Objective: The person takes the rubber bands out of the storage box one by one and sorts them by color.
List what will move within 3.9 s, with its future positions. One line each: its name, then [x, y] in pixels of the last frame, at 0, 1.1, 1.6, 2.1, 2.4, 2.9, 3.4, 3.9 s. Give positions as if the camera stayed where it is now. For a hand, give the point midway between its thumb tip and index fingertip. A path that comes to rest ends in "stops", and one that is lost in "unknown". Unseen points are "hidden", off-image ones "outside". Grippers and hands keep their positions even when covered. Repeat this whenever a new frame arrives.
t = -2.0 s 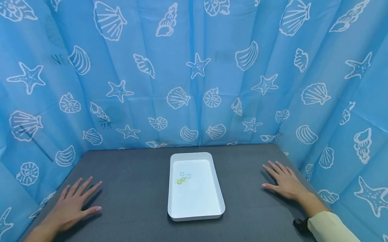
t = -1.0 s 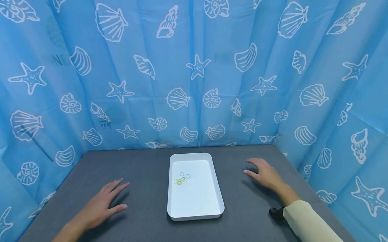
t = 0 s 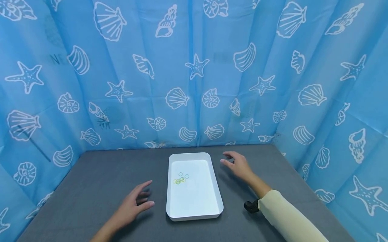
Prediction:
left hand: [157, 191] [174, 191] stops
right hand: [226, 157] [199, 156] [191, 163] [189, 172] [190, 175] [190, 176] [190, 176] [193, 172]

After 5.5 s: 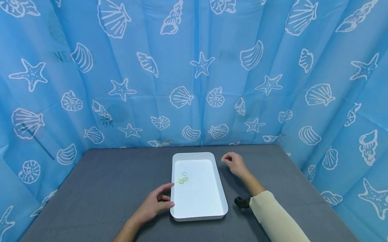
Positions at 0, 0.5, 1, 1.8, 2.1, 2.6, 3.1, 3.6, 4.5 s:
right hand: [226, 160] [228, 163] [226, 163] [227, 159] [224, 155] [213, 150] [201, 156] [196, 163] [186, 172]

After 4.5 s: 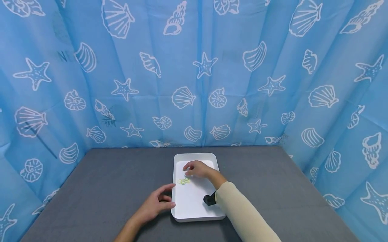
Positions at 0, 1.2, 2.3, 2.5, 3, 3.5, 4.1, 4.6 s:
green rubber band: [186, 178] [186, 177] [193, 170] [194, 169] [195, 172] [196, 167] [204, 164] [218, 166]
blue rubber band: [186, 174] [186, 175] [193, 171] [194, 171] [194, 175] stops
right hand: [188, 172] [191, 176] [197, 169] [199, 168] [199, 173] [200, 166] [208, 163] [221, 165]

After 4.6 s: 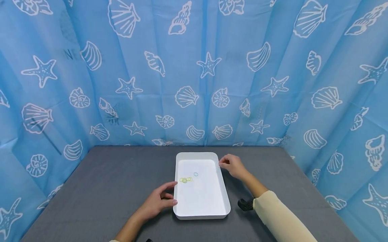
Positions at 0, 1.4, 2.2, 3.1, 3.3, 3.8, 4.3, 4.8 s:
green rubber band: [220, 165] [228, 169] hidden hidden hidden hidden hidden hidden
right hand: [223, 164] [232, 168] [224, 152] [205, 153] [202, 155] [198, 164] [197, 172] [198, 175]

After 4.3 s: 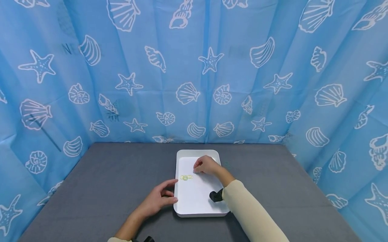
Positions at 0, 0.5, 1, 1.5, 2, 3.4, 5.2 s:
blue rubber band: [196, 171] [196, 173] [196, 172] [198, 166] [206, 164] [229, 171] [231, 170]
right hand: [198, 170] [199, 172] [199, 170] [202, 166] [209, 163] [232, 170] [235, 168]

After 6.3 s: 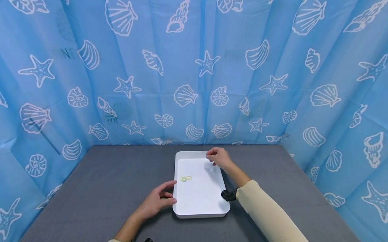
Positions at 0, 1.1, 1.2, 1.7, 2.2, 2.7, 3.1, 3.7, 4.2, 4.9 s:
yellow rubber band: [187, 178] [187, 178] [187, 178] [189, 177] [188, 177] [188, 177] [189, 175] [195, 164] [209, 158] [224, 161]
right hand: [211, 156] [192, 175] [191, 176] [193, 176] [192, 176] [192, 176] [192, 174] [199, 164] [212, 157] [227, 158]

